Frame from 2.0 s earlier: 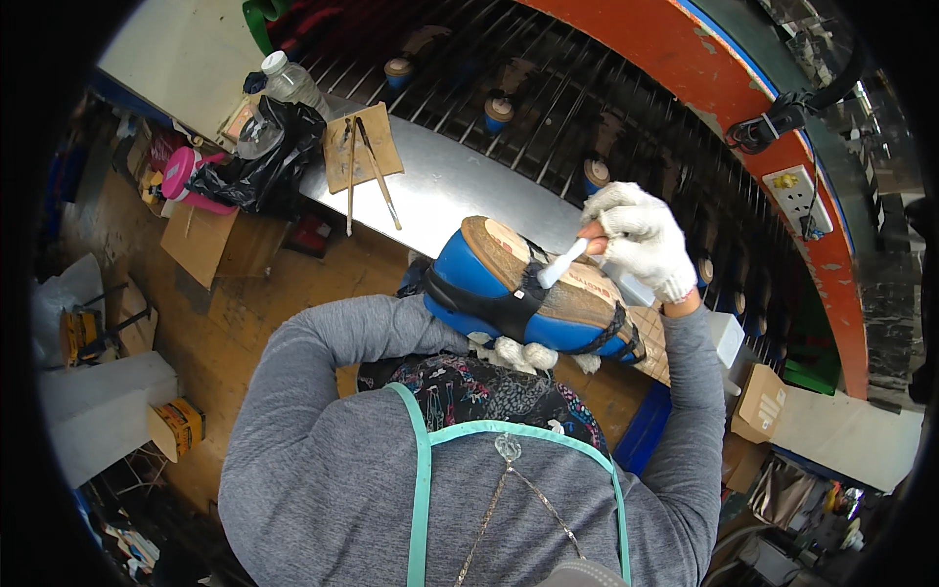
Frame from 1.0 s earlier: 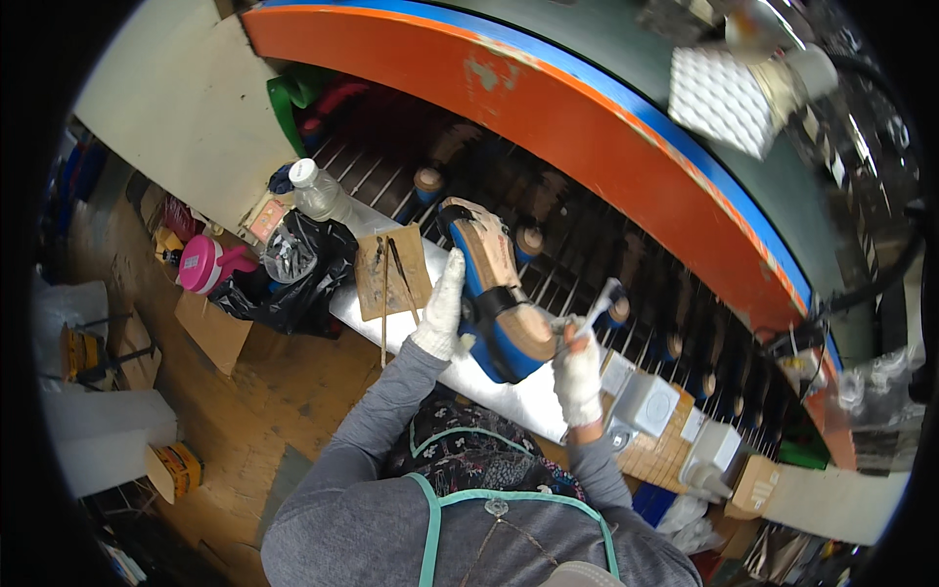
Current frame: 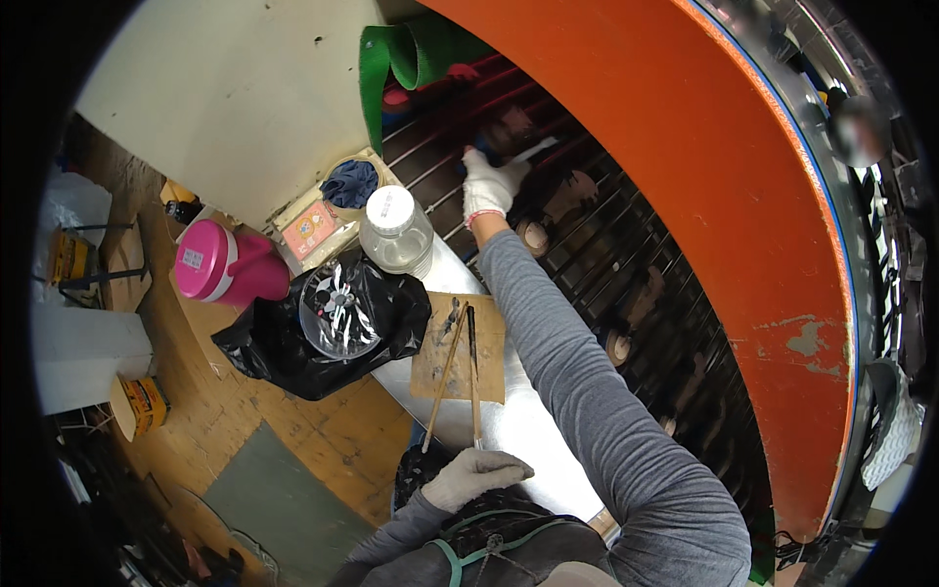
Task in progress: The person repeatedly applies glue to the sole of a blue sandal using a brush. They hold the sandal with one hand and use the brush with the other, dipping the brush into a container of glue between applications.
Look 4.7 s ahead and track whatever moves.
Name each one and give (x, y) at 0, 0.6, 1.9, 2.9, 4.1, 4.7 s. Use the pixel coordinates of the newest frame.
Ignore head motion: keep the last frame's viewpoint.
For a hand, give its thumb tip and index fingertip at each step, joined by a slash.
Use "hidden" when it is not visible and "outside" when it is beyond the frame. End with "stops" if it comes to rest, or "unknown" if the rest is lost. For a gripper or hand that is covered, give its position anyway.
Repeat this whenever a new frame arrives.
white glue brush: (531, 151) (598, 227) (606, 532) outside (696, 585) outside
sandal on blue last: (502, 138) (483, 159) stops
sandal on blue last: (555, 214) (555, 264) outside outside outside outside
left hand: (519, 475)/(529, 470) (505, 448)/(517, 433) outside/(607, 567) outside (649, 580)/outside outside
right hand: (472, 149)/(510, 158) (557, 255)/(578, 251) (602, 545)/(604, 543) outside outside outside

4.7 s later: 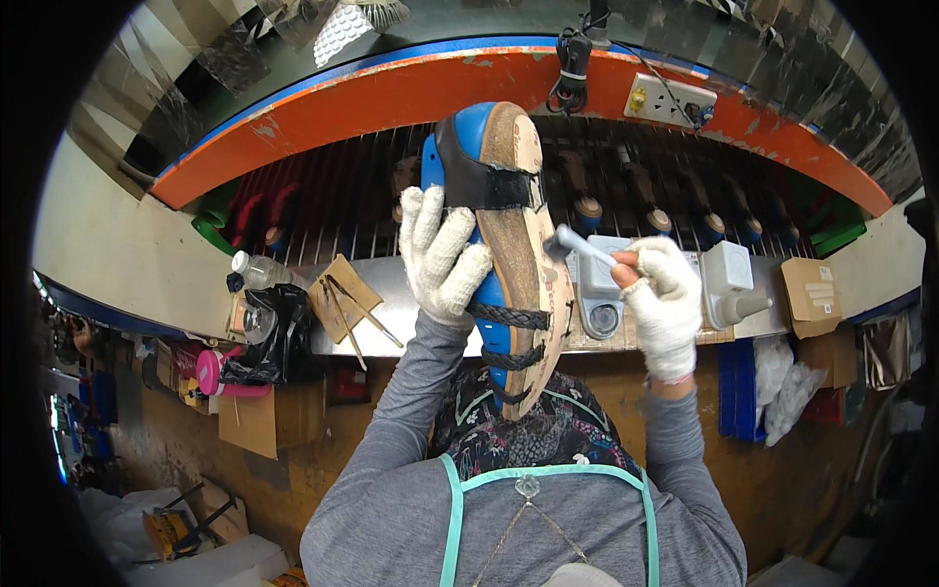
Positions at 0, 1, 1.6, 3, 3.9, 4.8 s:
white glue brush: (590, 251) (542, 246) (541, 294) (550, 294) (557, 281) (569, 247)
sandal on blue last: (502, 261) (491, 289) (474, 276) (479, 269) (493, 270) (539, 262)
left hand: (499, 264)/(488, 252) (482, 293)/(492, 286) (469, 273)/(468, 264) (471, 266)/(462, 239) (475, 263)/(470, 228) (552, 334)/(546, 278)
right hand: (609, 280)/(611, 272) (584, 272)/(592, 253) (578, 306)/(581, 290) (574, 316)/(574, 308) (577, 306)/(579, 298) (586, 264)/(584, 251)

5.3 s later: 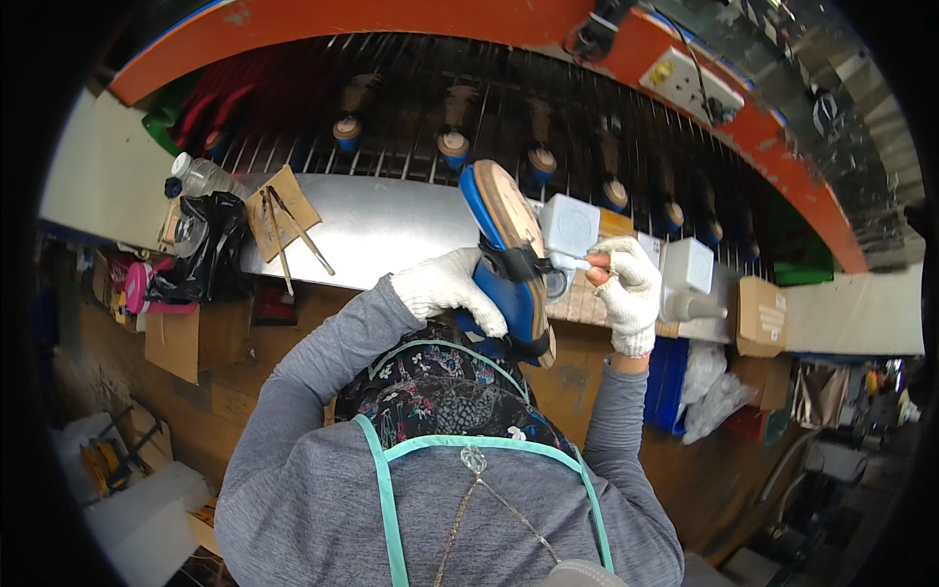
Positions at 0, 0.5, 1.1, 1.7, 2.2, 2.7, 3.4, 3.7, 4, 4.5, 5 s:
white glue brush: (569, 263) (563, 292) (560, 262) (499, 186) (491, 199) (502, 228) (525, 266) (526, 303) (505, 237) (487, 299) (489, 278)
sandal on blue last: (509, 261) (417, 249) (446, 247) (458, 247) (438, 221) (454, 218) (471, 224) (465, 230) (449, 241) (410, 240) (418, 231)
left hand: (500, 334)/(517, 283) (345, 207)/(403, 182) (396, 211)/(432, 198) (434, 253)/(451, 217) (398, 187)/(449, 180) (417, 179)/(457, 178) (440, 176)/(474, 179) (439, 184)/(472, 183) (417, 206)/(451, 193) (388, 213)/(396, 197) (389, 179)/(416, 182)
right hand: (586, 277)/(588, 263) (574, 311)/(576, 312) (570, 288)/(570, 283) (531, 221)/(539, 209) (519, 213)/(526, 202) (531, 247)/(541, 239) (554, 286)/(568, 278) (559, 290)/(569, 281) (530, 263)/(533, 255) (517, 315)/(525, 303) (518, 288)/(522, 275)

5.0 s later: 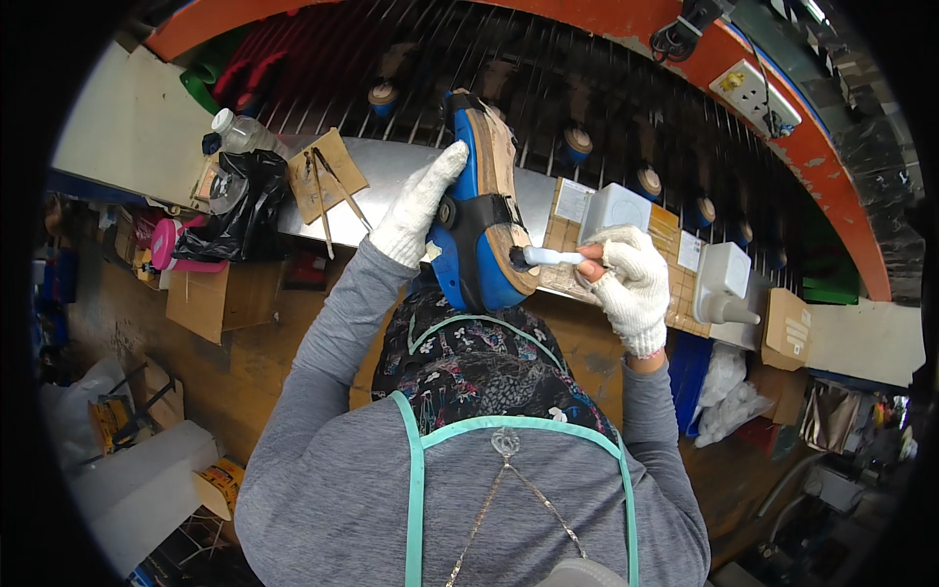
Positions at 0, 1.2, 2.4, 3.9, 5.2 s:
white glue brush: (552, 257) (580, 257) (488, 136) (312, 72) (463, 115)
sandal on blue last: (483, 203) (527, 282) (440, 190) (291, 80) (290, 78)
sandal on blue last: (389, 79) (389, 79) (389, 79) (389, 79) (453, 194)
left hand: (462, 146)/(482, 153) (525, 233)/(591, 289) (393, 175)/(448, 165) (446, 218)/(467, 217) (388, 205)/(427, 177)
right hand: (579, 270)/(584, 257) (608, 248)/(604, 223) (522, 151)/(531, 147) (288, 100)/(312, 85) (474, 211)/(494, 169)

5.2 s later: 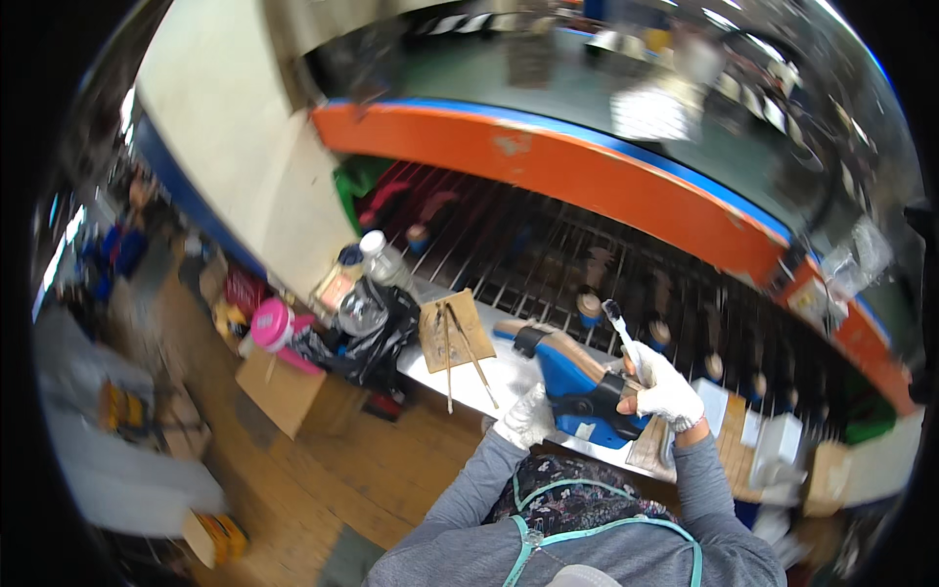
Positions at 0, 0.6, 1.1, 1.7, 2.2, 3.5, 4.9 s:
white glue brush: (619, 327) (683, 467) (672, 459) (733, 426) (729, 386) (711, 390) (695, 420)
sandal on blue last: (578, 382) (535, 368) (506, 333) (649, 413) (660, 424) (629, 410) (624, 389)
left hand: (537, 388)/(563, 365) (508, 368)/(555, 337) (593, 362)/(587, 332) (676, 404)/(692, 394) (671, 431)/(686, 423) (632, 420)/(654, 420) (646, 401)/(660, 397)
right hand: (620, 409)/(634, 375) (687, 485)/(688, 486) (677, 474)/(679, 473) (745, 454)/(755, 450) (733, 417)/(741, 411) (732, 411)/(743, 402) (722, 435)/(732, 424)

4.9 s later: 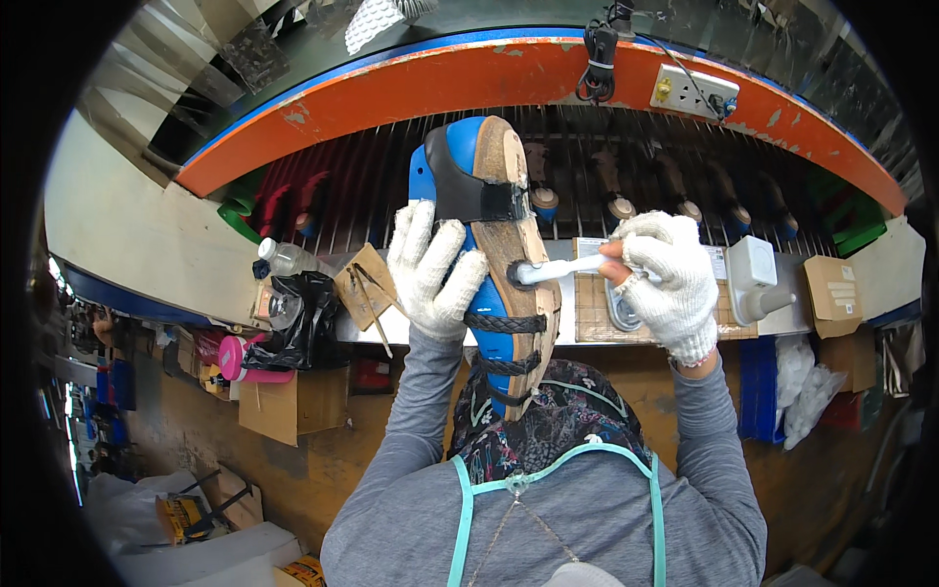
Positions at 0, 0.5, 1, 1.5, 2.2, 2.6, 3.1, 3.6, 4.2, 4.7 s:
white glue brush: (559, 269) (566, 210) (581, 276) (572, 286) (562, 262) (574, 302) (557, 272) (574, 305) (581, 277) (574, 247)
sandal on blue last: (496, 267) (510, 259) (499, 246) (496, 251) (498, 254) (495, 262) (486, 261) (498, 264) (527, 261) (548, 258)
left hand: (485, 268)/(483, 258) (503, 262)/(479, 243) (503, 248)/(468, 230) (497, 252)/(479, 236) (492, 244)/(468, 216) (491, 253)/(472, 223) (476, 254)/(459, 226) (486, 257)/(465, 224) (513, 254)/(494, 222) (567, 311)/(550, 251)
right hand: (610, 274)/(611, 257) (606, 237)/(611, 223) (605, 301)/(602, 301) (599, 312)/(605, 301) (584, 294)/(583, 295) (594, 326)/(595, 325) (585, 295)/(590, 289) (592, 327)/(589, 323) (600, 296)/(601, 286) (594, 261)/(594, 247)

